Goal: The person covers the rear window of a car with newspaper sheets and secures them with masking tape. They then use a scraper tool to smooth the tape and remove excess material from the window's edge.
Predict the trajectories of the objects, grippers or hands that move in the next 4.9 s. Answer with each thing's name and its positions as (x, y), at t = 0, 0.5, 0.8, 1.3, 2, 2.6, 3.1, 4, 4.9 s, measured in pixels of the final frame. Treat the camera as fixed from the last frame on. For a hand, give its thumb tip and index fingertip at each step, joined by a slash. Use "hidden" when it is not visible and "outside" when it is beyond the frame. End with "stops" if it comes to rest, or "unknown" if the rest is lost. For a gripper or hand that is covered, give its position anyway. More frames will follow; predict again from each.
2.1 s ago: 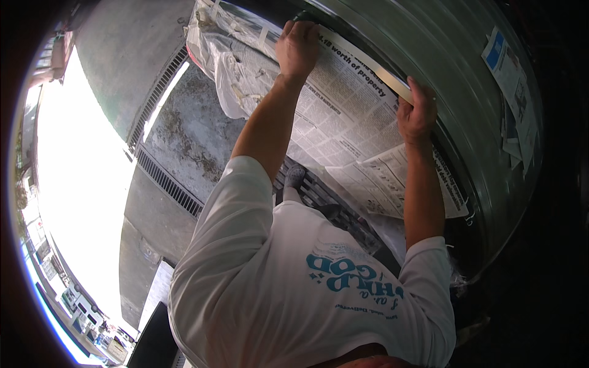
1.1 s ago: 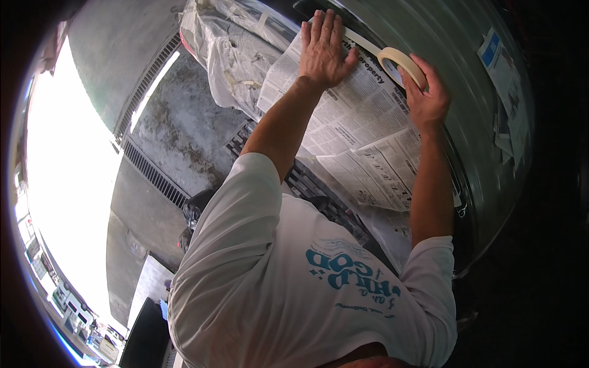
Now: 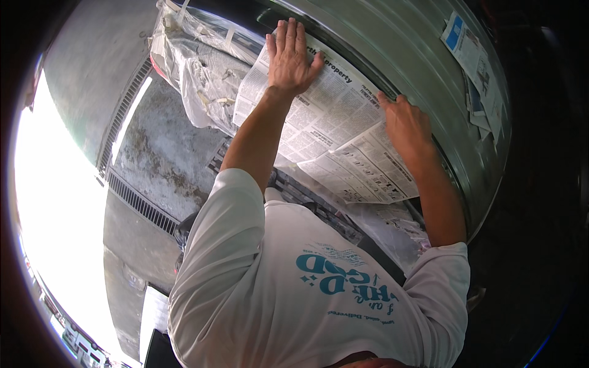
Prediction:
left hand: (321, 53)/(299, 23) (318, 48)/(299, 23) (317, 52)/(298, 23) (317, 53)/(324, 31) (333, 54)/(315, 24) (255, 25)/(232, 10) (368, 104)/(376, 79) (368, 107)/(380, 89) (366, 106)/(377, 92)
right hand: (392, 108)/(386, 93) (394, 113)/(385, 91) (393, 112)/(383, 92) (393, 113)/(380, 93) (391, 117)/(382, 93) (389, 115)/(382, 92) (389, 114)/(381, 91) (437, 177)/(431, 161) (436, 170)/(428, 160)

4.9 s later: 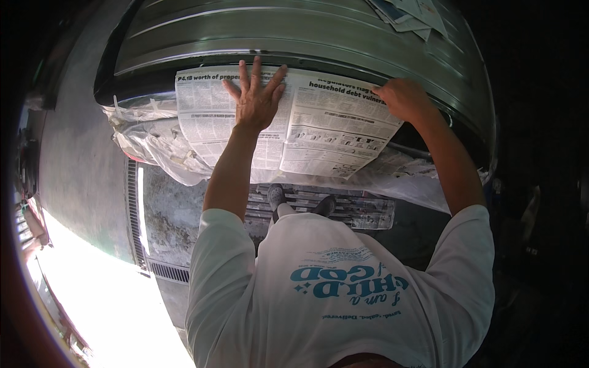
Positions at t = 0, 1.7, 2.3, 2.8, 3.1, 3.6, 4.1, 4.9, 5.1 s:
roll of masking tape: hidden hidden hidden (449, 120) (448, 117) (447, 116) (437, 120) (421, 127) (417, 129)
left hand: (282, 87)/(284, 69) (370, 116)/(367, 85) (363, 112)/(360, 78) (362, 114)/(367, 85) (366, 116)/(370, 87) (399, 130)/(404, 99) (397, 132)/(408, 101) stops
right hand: (391, 97)/(378, 93) (385, 98)/(381, 95) (426, 104)/(427, 105) (418, 104)/(424, 105) (420, 103)/(423, 102) (419, 104)/(422, 100) (422, 102)/(419, 98) (417, 107)/(415, 99) (413, 104)/(412, 99)

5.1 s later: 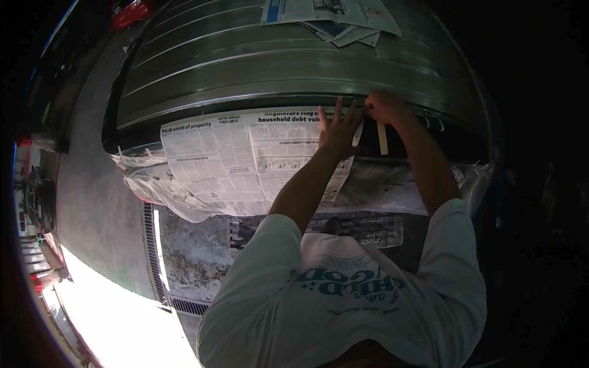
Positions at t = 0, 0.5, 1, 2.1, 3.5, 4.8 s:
roll of masking tape: (382, 137) (368, 137) (388, 131) (357, 217) (384, 156) (390, 124)
left hand: (359, 149)/(362, 110) (364, 149)/(363, 108) (349, 140)/(357, 105) (364, 183)/(357, 179) (162, 144)/(159, 141) (167, 122)/(168, 124)
right hand: (372, 113)/(371, 109) (369, 114)/(369, 109) (407, 128)/(407, 119) (357, 193)/(363, 176) (389, 141)/(386, 129) (366, 114)/(365, 112)

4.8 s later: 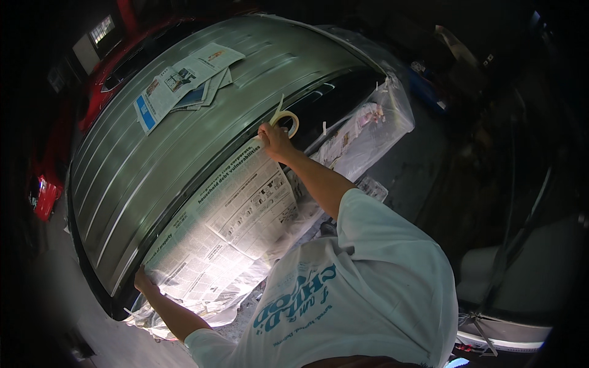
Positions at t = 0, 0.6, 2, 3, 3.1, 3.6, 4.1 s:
printed newspaper sheet: (225, 230) (218, 224) (284, 229) (405, 204) (412, 206) (434, 198) (434, 153)
roll of masking tape: (284, 124) (280, 125) (410, 168) (484, 224) (490, 228) (505, 216) (503, 152)
left hand: (141, 263)/(143, 264) (136, 263)/(139, 265) (173, 265)/(161, 253) (348, 157)/(346, 155) (360, 157)/(359, 155) (393, 139)/(391, 138) (385, 112)/(382, 112)
right hand: (263, 134)/(262, 133) (259, 136)/(260, 135) (405, 156)/(408, 158) (485, 214)/(485, 216) (493, 218)/(492, 221) (507, 206)/(507, 212) (502, 142)/(503, 149)

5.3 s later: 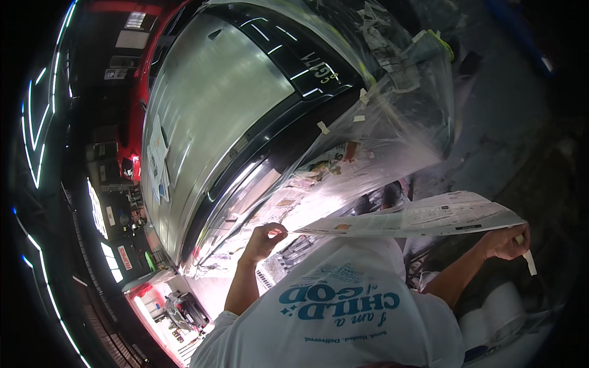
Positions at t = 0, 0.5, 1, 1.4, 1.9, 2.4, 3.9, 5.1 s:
printed newspaper sheet: (405, 219) (414, 186) (408, 184) (372, 206) (234, 254) (196, 277) (201, 253) (203, 252)
roll of masking tape: (519, 240) (524, 213) (526, 205) (531, 183) hidden hidden (225, 195) (417, 280)
left hand: (285, 234)/(285, 232) (289, 229)/(290, 227) (290, 228)/(290, 226) (284, 230)/(282, 228) (220, 252)/(222, 249) (193, 274)/(193, 271) (192, 251)/(188, 254) (208, 281)/(224, 277)
right hand: (526, 223)/(524, 227) (528, 196)/(527, 201) (530, 186)/(529, 192) (528, 164)/(530, 167) (405, 104)/(410, 97) (227, 203)/(228, 197) (219, 203)/(222, 197) (405, 265)/(411, 262)

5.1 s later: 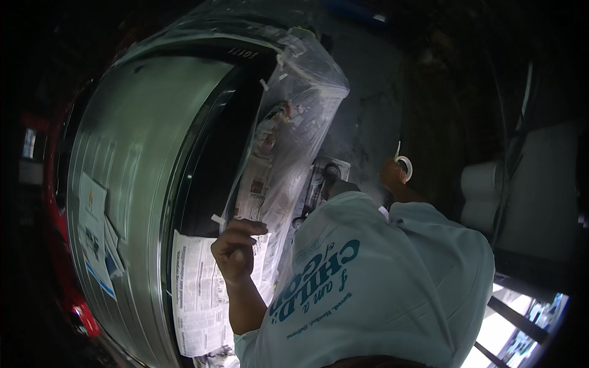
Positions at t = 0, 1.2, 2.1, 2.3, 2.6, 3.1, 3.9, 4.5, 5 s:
roll of masking tape: (402, 169) (378, 254) (395, 233) (397, 227) hidden hidden hidden hidden hidden
left hand: (239, 251)/(255, 234) (518, 124)/(537, 141) (432, 151)/(434, 150) (324, 178)/(314, 169) (292, 175)/(294, 183) (335, 144)/(350, 140) (423, 69)/(425, 72) (413, 14)/(412, 24) (402, 6)/(398, 15)
right hand: (384, 169)/(385, 165) (373, 245)/(374, 244) (393, 223)/(392, 223) (388, 221)/(388, 221) (398, 216)/(398, 216) (410, 183)/(409, 183) (376, 132)/(377, 132) (372, 138)/(372, 138) (356, 131)/(355, 131)

